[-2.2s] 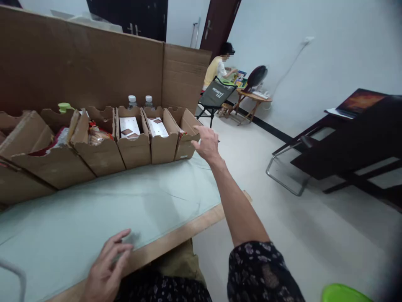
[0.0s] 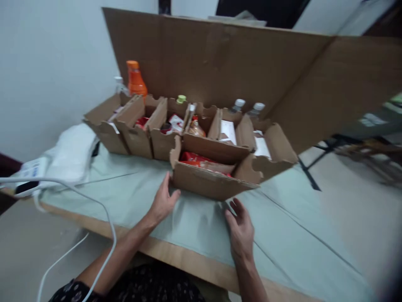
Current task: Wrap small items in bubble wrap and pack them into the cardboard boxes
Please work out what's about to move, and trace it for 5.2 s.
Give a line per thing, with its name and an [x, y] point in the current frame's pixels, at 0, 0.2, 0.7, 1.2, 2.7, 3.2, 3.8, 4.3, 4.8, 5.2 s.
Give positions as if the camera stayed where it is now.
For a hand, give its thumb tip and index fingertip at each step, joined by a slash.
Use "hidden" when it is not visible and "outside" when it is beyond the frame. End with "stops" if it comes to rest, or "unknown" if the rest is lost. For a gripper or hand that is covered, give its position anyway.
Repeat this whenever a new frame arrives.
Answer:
bubble wrap sheet: hidden hidden hidden [72, 155] [157, 215] [172, 226] [169, 225] [173, 223] stops
left hand: [177, 189]/[173, 171] [161, 200]/[165, 196] [135, 211]/[132, 225] [135, 211]/[135, 220] [147, 199]/[142, 184] [157, 215]/[151, 188] [157, 234]/[164, 218] [162, 230]/[166, 219] [163, 226]/[166, 214] [163, 235]/[165, 221]
right hand: [227, 208]/[233, 198] [215, 222]/[215, 213] [115, 183]/[106, 180] [73, 163]/[71, 156] [179, 246]/[167, 244] [179, 242]/[173, 239] [175, 262]/[172, 248] [179, 239]/[177, 228] [178, 239]/[176, 227] [178, 227]/[176, 221]

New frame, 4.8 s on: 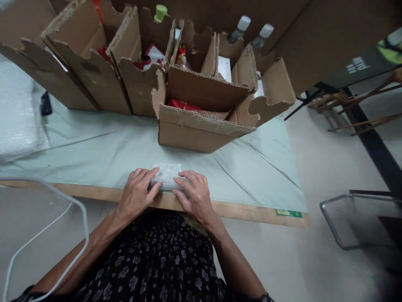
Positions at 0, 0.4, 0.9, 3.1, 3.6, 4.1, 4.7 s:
cardboard box with red snack packets: [202, 113] [202, 113] [202, 113] [160, 159] [234, 162] [269, 180] [289, 131]
bubble wrap sheet: [166, 178] [168, 178] [191, 183] [145, 167] stops
left hand: [159, 180]/[160, 170] [159, 187]/[159, 176] [183, 184]/[191, 184] [144, 178]/[136, 166] [206, 206]/[198, 171] [216, 202]/[225, 177] [237, 188]/[250, 167]
right hand: [174, 188]/[171, 179] [173, 179]/[171, 174] [198, 190]/[196, 179] [206, 182]/[207, 166] [277, 177]/[281, 161] [271, 218]/[262, 202] [281, 154]/[284, 148]

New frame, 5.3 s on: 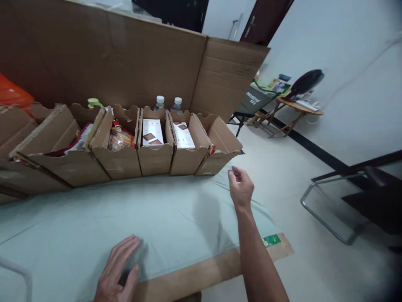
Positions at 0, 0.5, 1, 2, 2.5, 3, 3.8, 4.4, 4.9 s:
cardboard box with white carton: [188, 144] [187, 162] [230, 236] [124, 180] [109, 178] stops
bubble wrap sheet: hidden hidden hidden hidden hidden outside outside [65, 285] outside
left hand: [134, 261]/[140, 242] [132, 259]/[138, 242] [176, 240]/[170, 204] [102, 215]/[88, 196] [72, 225]/[56, 202] outside outside outside outside/[11, 290]
right hand: [223, 167]/[224, 161] [202, 183]/[194, 181] [261, 285]/[271, 254] unknown

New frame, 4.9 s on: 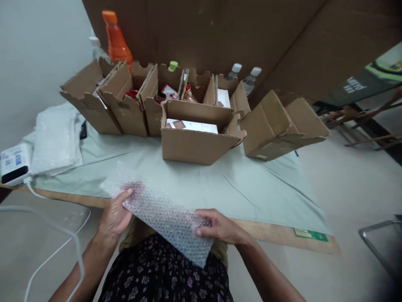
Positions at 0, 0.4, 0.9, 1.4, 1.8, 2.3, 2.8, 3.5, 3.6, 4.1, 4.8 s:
bubble wrap sheet: [160, 216] [178, 188] [168, 182] [147, 194] [147, 174] [148, 173] [145, 177] [147, 176] [146, 175] [162, 202] [236, 125]
left hand: [134, 188]/[133, 183] [145, 185]/[139, 180] [133, 168]/[125, 155] [132, 171]/[132, 151] [135, 195]/[134, 180] [136, 193]/[134, 177] [137, 193]/[138, 181] [136, 184]/[135, 175] [130, 187]/[126, 176] [160, 205]/[162, 197] [168, 182]/[171, 179]
right hand: [196, 234]/[191, 226] [223, 182]/[221, 174] [212, 197]/[209, 179] [157, 233]/[152, 229] [167, 186]/[161, 181] [155, 201]/[149, 197] [157, 195]/[151, 187] [151, 193]/[145, 186] [150, 187]/[146, 180] [165, 209]/[168, 175] [243, 123]/[240, 102]

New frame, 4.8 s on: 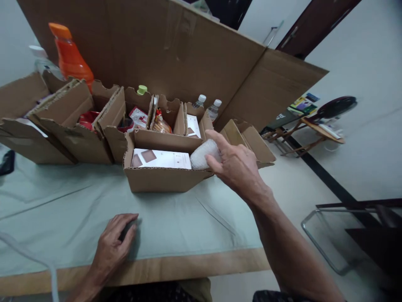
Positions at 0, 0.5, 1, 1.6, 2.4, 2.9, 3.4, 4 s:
cardboard box with white carton: [166, 163] [166, 163] [166, 163] [171, 178] [167, 211] [175, 211] [242, 207] [234, 185]
bubble wrap sheet: [204, 155] [198, 160] [198, 170] stops
left hand: [135, 225]/[138, 219] [134, 226]/[138, 218] [127, 228]/[132, 220] [147, 210]/[136, 189] [129, 226]/[123, 202] [143, 225]/[130, 205] [211, 227]/[205, 198] [206, 217]/[202, 194]
right hand: [210, 155]/[206, 134] [201, 158]/[196, 150] [209, 157]/[208, 160] [192, 205]/[195, 191] [190, 266]/[212, 235] [192, 261]/[214, 212] unknown

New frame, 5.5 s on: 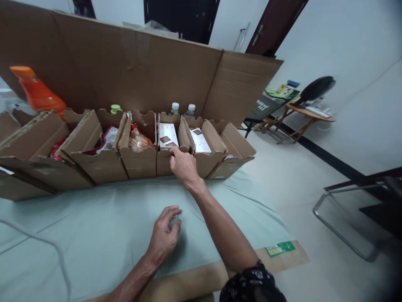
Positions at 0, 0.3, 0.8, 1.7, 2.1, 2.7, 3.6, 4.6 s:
cardboard box with white carton: [172, 143] [182, 191] [200, 236] [144, 180] stops
bubble wrap sheet: hidden hidden hidden outside outside outside [152, 233] [147, 232]
left hand: [177, 220]/[183, 213] [141, 235]/[138, 216] [150, 250]/[146, 226] [106, 254]/[111, 236] [101, 257]/[102, 233] outside/[36, 249] [101, 239]/[91, 222] [127, 248]/[131, 238]
right hand: [173, 158]/[169, 151] [202, 224]/[193, 219] [222, 268]/[225, 253] [48, 249]/[33, 256] outside outside [194, 203]/[193, 190] [185, 238]/[181, 226]

